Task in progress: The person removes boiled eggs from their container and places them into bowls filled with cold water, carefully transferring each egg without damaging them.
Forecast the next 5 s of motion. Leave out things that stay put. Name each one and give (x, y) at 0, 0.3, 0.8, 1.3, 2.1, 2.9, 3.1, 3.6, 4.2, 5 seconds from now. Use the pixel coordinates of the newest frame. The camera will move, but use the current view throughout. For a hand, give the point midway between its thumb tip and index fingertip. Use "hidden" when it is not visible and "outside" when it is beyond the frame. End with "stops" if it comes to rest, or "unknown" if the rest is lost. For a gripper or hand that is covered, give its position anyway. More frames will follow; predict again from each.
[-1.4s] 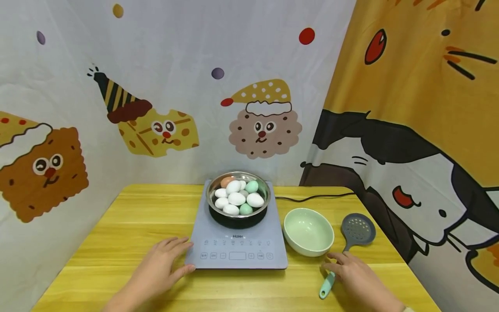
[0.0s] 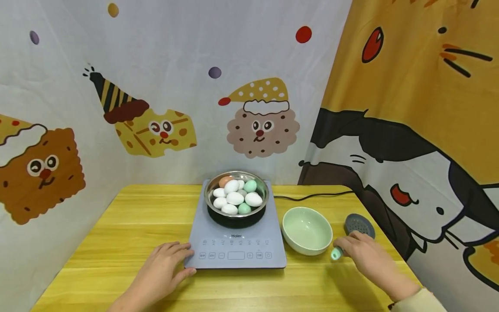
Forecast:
gray slotted spoon with mint handle: (353, 231) (372, 228) (365, 235) (336, 177) (291, 176) (279, 175) (278, 176) (275, 179) (273, 180) (273, 184)
right hand: (341, 254) (370, 215) (392, 191) (374, 167) (318, 169) (306, 164) (306, 164) (308, 163) (304, 160) (305, 165)

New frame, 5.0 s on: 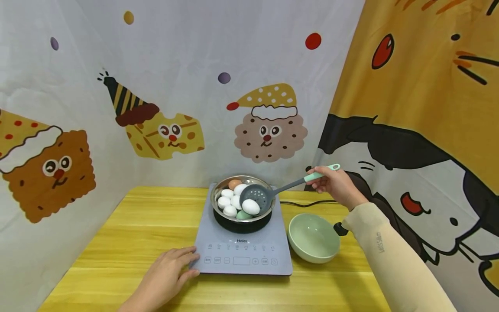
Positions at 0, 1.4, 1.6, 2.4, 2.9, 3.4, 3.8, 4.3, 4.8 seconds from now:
gray slotted spoon with mint handle: (280, 189) (323, 202) (344, 219) (344, 237) (329, 240) (331, 236) (336, 226) (283, 189) (267, 183)
white egg: (251, 207) (283, 200) (301, 216) (306, 236) (301, 241) (306, 238) stops
right hand: (312, 171) (367, 194) (388, 212) (375, 236) (343, 259) (345, 264) (355, 244) (303, 207) (285, 195)

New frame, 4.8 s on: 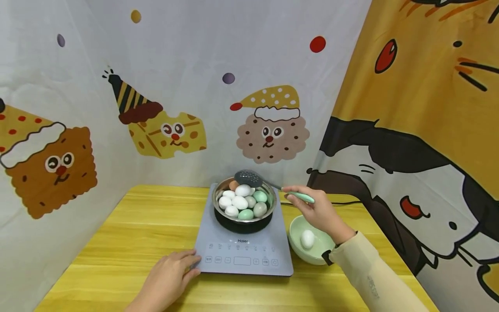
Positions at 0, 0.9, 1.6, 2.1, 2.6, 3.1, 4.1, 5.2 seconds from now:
gray slotted spoon with mint handle: (270, 184) (269, 180) (261, 181) (254, 183) (245, 185) (245, 191) (307, 204) (340, 245)
white egg: (242, 191) (238, 194) (235, 195) (231, 195) (222, 196) (221, 196) (274, 199) (303, 235)
right hand: (288, 196) (298, 177) (284, 175) (273, 182) (256, 186) (261, 183) (345, 203) (376, 254)

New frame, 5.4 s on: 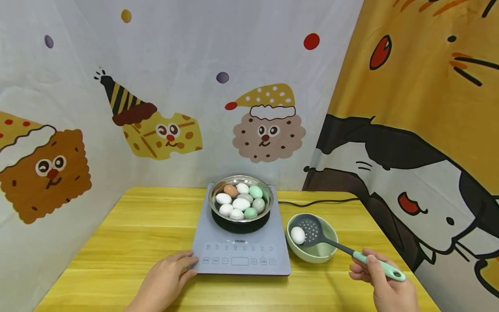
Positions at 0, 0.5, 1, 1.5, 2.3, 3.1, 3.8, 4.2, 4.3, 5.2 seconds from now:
gray slotted spoon with mint handle: (334, 244) (326, 246) (330, 240) (323, 218) (266, 197) (260, 196) (268, 194) (268, 197) (268, 197) (287, 192)
white egg: (241, 205) (241, 205) (241, 205) (241, 205) (241, 205) (241, 205) (235, 201) (233, 199) (235, 198) (253, 188)
right hand: (370, 253) (352, 260) (351, 261) (347, 247) (286, 216) (279, 203) (299, 190) (300, 192) (300, 192) (316, 191)

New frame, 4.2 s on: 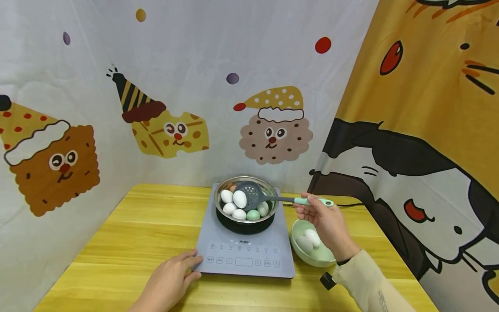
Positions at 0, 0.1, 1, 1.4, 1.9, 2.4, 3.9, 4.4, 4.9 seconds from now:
gray slotted spoon with mint handle: (274, 198) (274, 198) (294, 194) (306, 194) (334, 206) (358, 242) (282, 201) (251, 198) (256, 195)
white egg: (239, 199) (241, 199) (259, 189) (271, 185) (296, 195) (317, 228) hidden hidden hidden
right hand: (306, 195) (306, 195) (323, 195) (335, 194) (369, 209) (395, 252) (307, 227) (262, 214) (281, 193)

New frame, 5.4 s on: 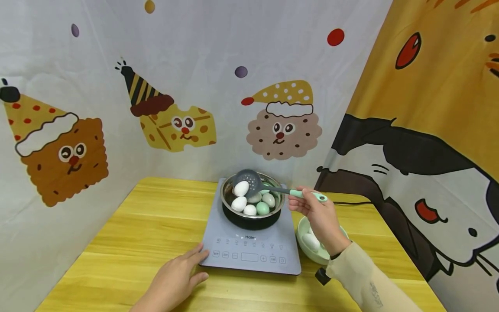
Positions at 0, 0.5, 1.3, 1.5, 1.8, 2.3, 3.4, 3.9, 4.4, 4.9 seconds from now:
gray slotted spoon with mint handle: (271, 189) (282, 195) (272, 211) (274, 209) (280, 209) (304, 207) (362, 236) (357, 242) (356, 243) (346, 245)
white egg: (241, 188) (252, 195) (243, 205) (244, 204) (246, 205) (271, 199) (323, 220) (320, 226) (320, 229) (311, 225)
right hand: (301, 189) (312, 198) (297, 232) (302, 225) (316, 212) (348, 213) (409, 251) (403, 256) (396, 259) (370, 270)

